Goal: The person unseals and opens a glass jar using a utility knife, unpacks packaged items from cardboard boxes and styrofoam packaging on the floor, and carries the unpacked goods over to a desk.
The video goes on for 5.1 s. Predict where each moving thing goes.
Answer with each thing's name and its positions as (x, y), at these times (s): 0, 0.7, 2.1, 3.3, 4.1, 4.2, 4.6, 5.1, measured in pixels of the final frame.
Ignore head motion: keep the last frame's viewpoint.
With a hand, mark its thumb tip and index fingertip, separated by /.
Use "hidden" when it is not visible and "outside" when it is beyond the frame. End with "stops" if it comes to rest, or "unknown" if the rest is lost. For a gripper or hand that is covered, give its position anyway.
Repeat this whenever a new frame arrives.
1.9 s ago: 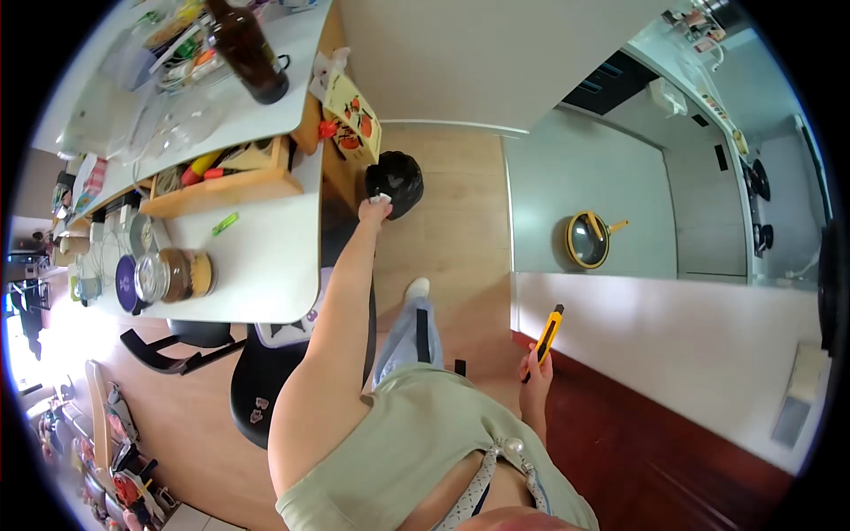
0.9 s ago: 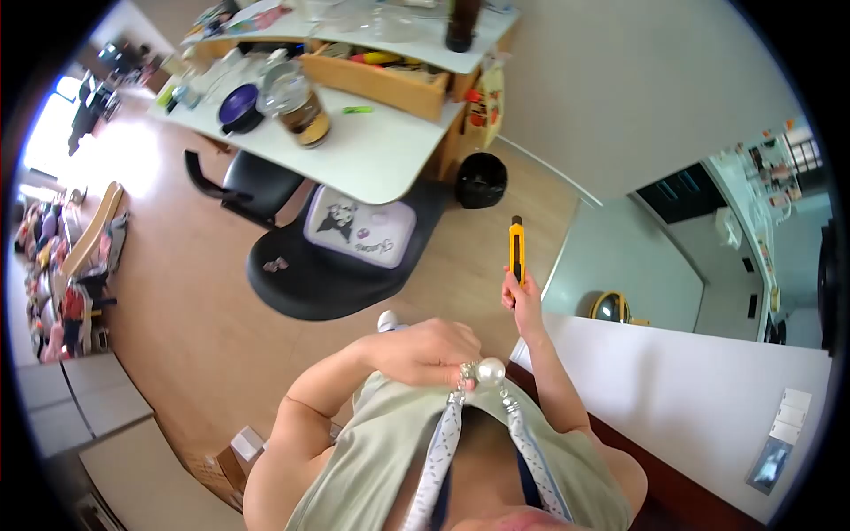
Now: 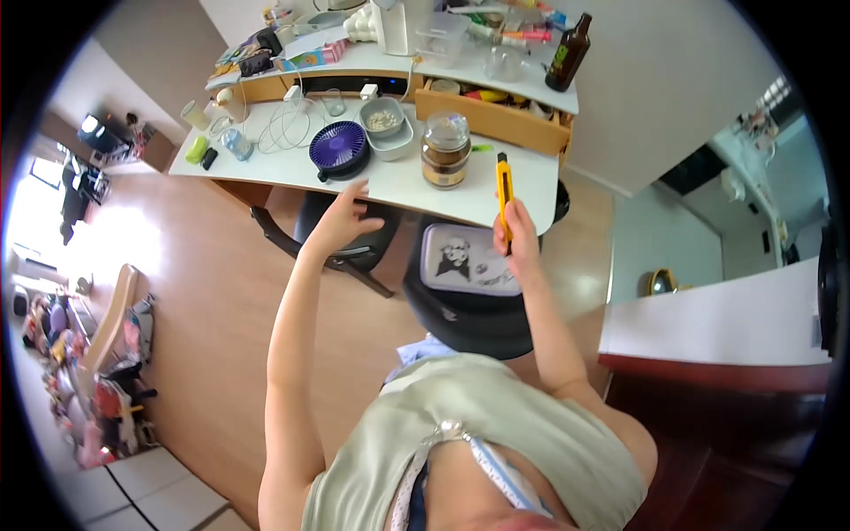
yellow utility knife: (505, 196) (453, 192) (444, 188) (450, 177) (443, 172) (441, 171) (432, 167) (426, 164)
left hand: (380, 226)/(366, 181) (423, 143)/(470, 122) (440, 154)/(462, 110) (444, 158)/(460, 111) (439, 153)/(461, 112) (439, 153)/(461, 111) (438, 153)/(461, 112) (451, 135)/(462, 112)
right hand: (512, 203)/(496, 201) (444, 201)/(451, 192) (442, 198)/(431, 196) (446, 182)/(437, 181) (435, 174)/(429, 172) (434, 172)/(426, 171) (424, 167)/(416, 167) (417, 164)/(410, 166)

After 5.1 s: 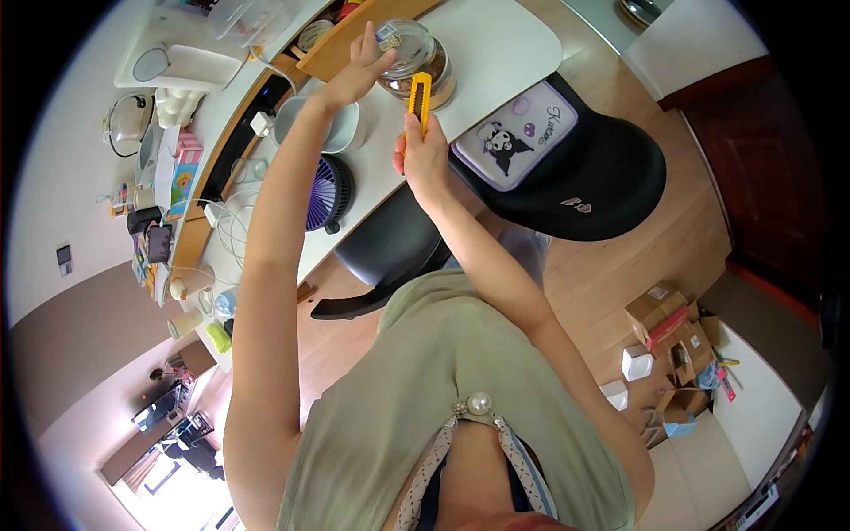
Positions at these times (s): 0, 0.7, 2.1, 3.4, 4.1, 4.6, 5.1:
yellow utility knife: (418, 106) (442, 148) (444, 77) (451, 77) (442, 91) (433, 102) (424, 110)
glass coffee jar with stickered lid: (414, 62) (415, 65) (400, 67) (404, 78) stops
left hand: (395, 53)/(366, 27) (415, 58)/(376, 20) (405, 82)/(387, 22) (391, 92)/(396, 27) (393, 97)/(395, 26) (405, 61)/(391, 27) (397, 42)/(389, 28)
right hand: (410, 116)/(404, 127) (440, 160)/(430, 165) (429, 83)/(433, 84) (452, 83)/(451, 100) (439, 97)/(439, 116) (428, 111)/(430, 131) (418, 117)/(416, 133)

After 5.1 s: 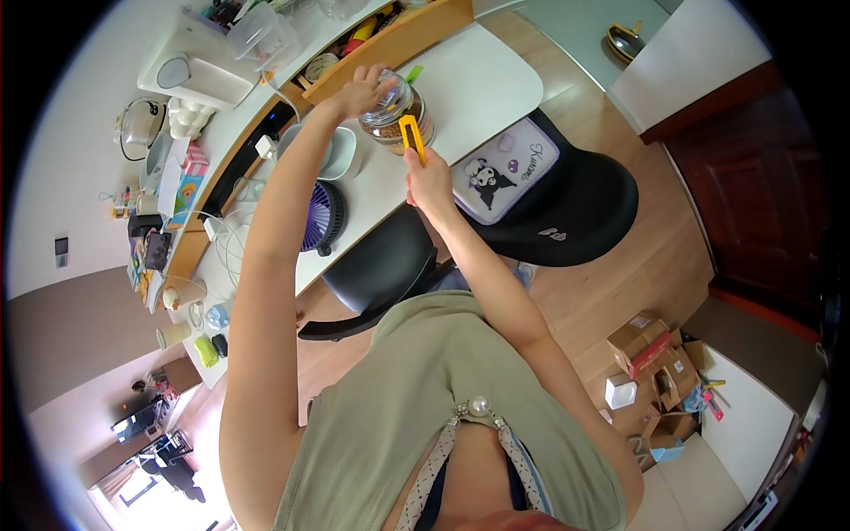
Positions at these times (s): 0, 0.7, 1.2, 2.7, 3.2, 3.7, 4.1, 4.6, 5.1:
yellow utility knife: (413, 143) (580, 264) (630, 392) (640, 389) (679, 283) (488, 1) (383, 22) hidden hidden
left hand: (394, 81)/(388, 67) (404, 108)/(384, 69) (408, 75)/(376, 38) (667, 237)/(645, 267) (548, 112)/(544, 140) (316, 93)/(331, 122) (288, 54)/(294, 74) (346, 16)/(343, 37) (279, 77)/(298, 100)
right hand: (408, 150)/(405, 164) (584, 264)/(567, 262) (631, 398)/(625, 383) (630, 405)/(643, 381) (674, 301)/(679, 276) (507, 3)/outside (393, 12)/(389, 8) (403, 34)/(403, 33) (387, 26)/(393, 16)

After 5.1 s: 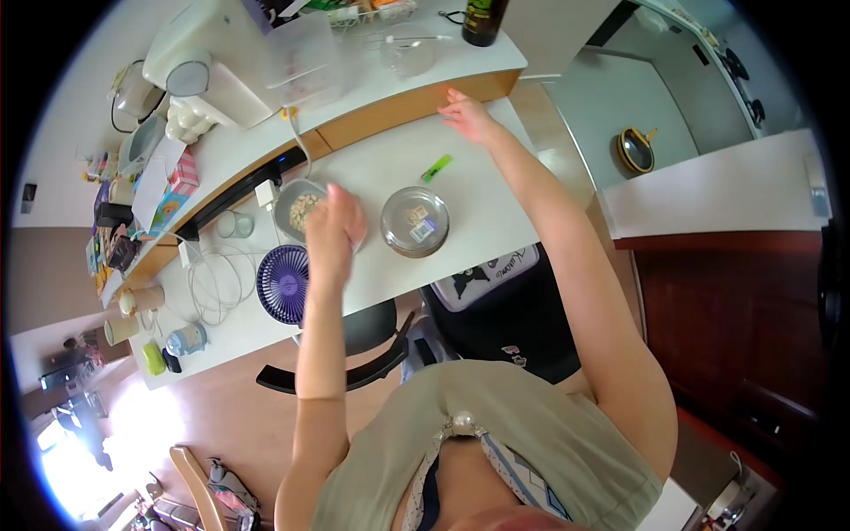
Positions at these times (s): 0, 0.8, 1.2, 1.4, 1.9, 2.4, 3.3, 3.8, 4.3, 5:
wooden desk drawer: (418, 108) (437, 99) (437, 99) (437, 99) hidden hidden hidden hidden hidden hidden
left hand: (327, 182)/(343, 225) (599, 196)/(596, 221) (508, 105)/(500, 106) (496, 101)/(490, 99) (563, 131)/(558, 120) (670, 303)/(665, 300) (580, 483)/(575, 483) outside outside outside
right hand: (443, 107)/(449, 90) (633, 406)/(630, 405) (642, 387)/(641, 382) (655, 381)/(650, 379) (631, 389)/(627, 389) (502, 411)/(499, 410) (485, 478)/(482, 474) outside outside outside

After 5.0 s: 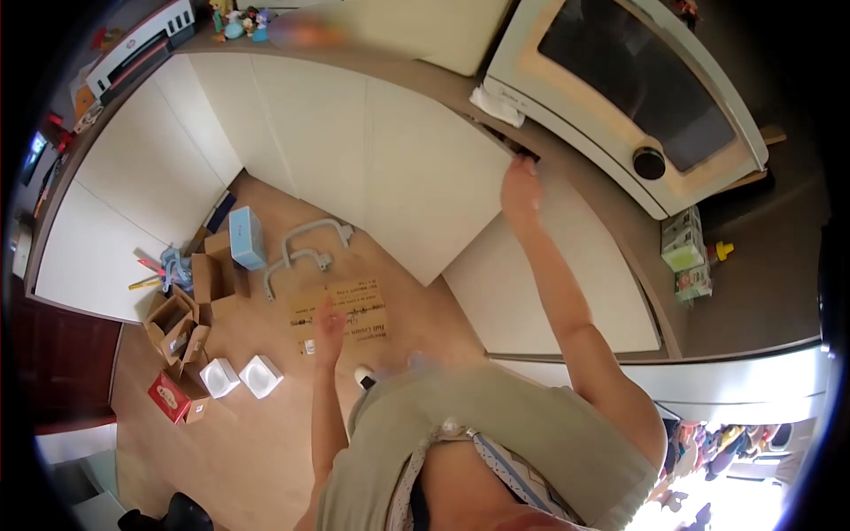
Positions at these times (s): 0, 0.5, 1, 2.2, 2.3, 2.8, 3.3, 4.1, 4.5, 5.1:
cream cabinet door: (432, 179) (389, 186) (387, 174) (395, 176) (397, 176) (394, 173) (411, 182) (397, 209) (397, 209) hidden
glass coffee jar with orange label: hidden hidden hidden (429, 136) (426, 136) (470, 202) (561, 307) (448, 340) outside outside
clear glass jar lid: hidden hidden hidden (433, 124) (430, 122) (492, 188) (588, 302) (473, 335) outside outside
left hand: (345, 316)/(334, 300) (432, 248)/(408, 200) (425, 247)/(407, 207) (425, 238)/(405, 203) (424, 240)/(404, 205) (427, 245)/(403, 199) (450, 238)/(424, 196) (394, 331)/(422, 321) outside/(299, 528) outside
right hand: (511, 175)/(519, 164) (452, 169)/(436, 176) (441, 100)/(451, 92) (431, 133)/(442, 108) (424, 138)/(437, 110) (482, 206)/(498, 163) (570, 321)/(602, 280) (479, 362)/(456, 308) outside outside

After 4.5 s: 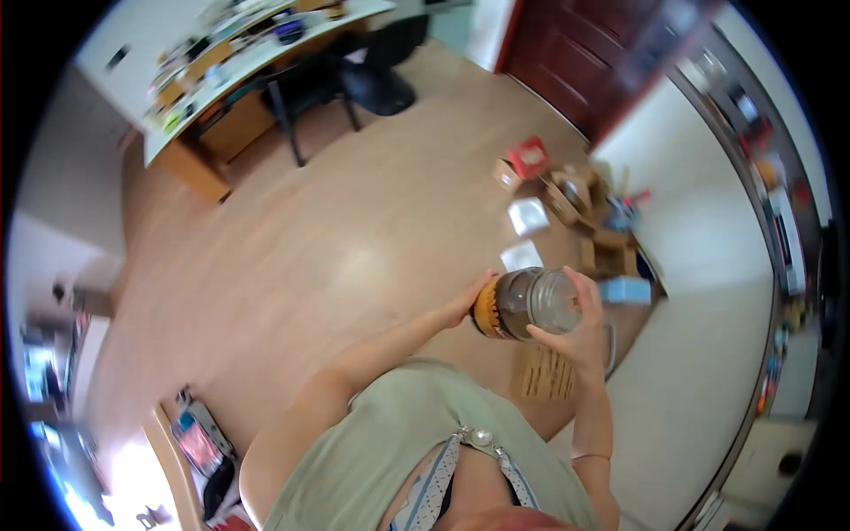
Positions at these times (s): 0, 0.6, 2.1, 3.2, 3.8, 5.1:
glass coffee jar with orange label: (521, 304) (353, 107) (264, 33) (258, 21) (268, 41) (268, 41)
clear glass jar lid: (554, 301) (348, 70) (259, 25) (251, 13) (231, 33) (238, 32)
left hand: (489, 269)/(500, 274) (354, 135)/(329, 121) (273, 32)/(253, 33) (262, 12)/(245, 12) (236, 29)/(224, 36) (240, 27)/(229, 38)
right hand: (538, 327)/(567, 270) (349, 89)/(343, 54) (256, 32)/(258, 19) (253, 5)/(250, 18) (267, 31)/(268, 32) (312, 13)/(314, 14)

